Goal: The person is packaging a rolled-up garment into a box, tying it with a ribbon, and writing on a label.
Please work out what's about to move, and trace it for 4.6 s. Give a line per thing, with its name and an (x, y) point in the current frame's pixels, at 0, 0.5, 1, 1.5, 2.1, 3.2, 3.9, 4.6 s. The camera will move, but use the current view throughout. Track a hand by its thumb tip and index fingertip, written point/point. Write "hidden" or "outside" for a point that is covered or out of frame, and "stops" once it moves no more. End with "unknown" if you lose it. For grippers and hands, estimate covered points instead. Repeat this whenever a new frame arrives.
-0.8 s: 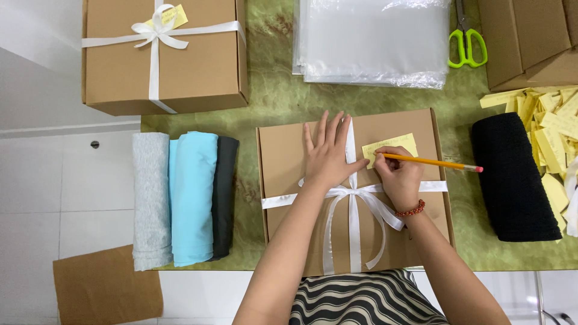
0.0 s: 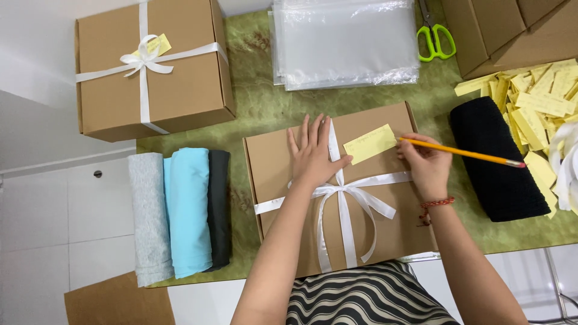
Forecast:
yellow pencil with pink eraser: (461, 152) (414, 147) (414, 144) (411, 145) (408, 151) (416, 145) (427, 139) (423, 141)
right hand: (400, 144)/(402, 137) (367, 149)/(364, 146) (367, 149)/(364, 146) (367, 150)/(364, 148) (366, 148)/(364, 146) (371, 148)/(368, 146) (377, 145)/(373, 142) (376, 144)/(373, 143)

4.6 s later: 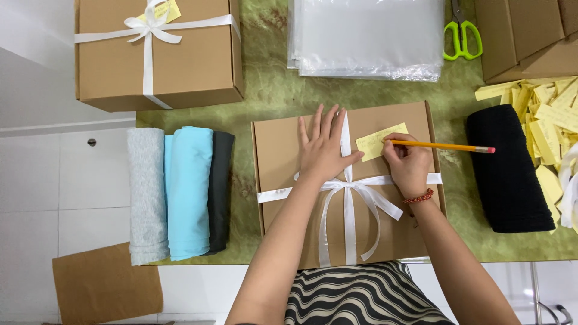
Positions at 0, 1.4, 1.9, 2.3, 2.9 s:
right hand: (389, 144)/(386, 142) (397, 141)/(395, 138) stops

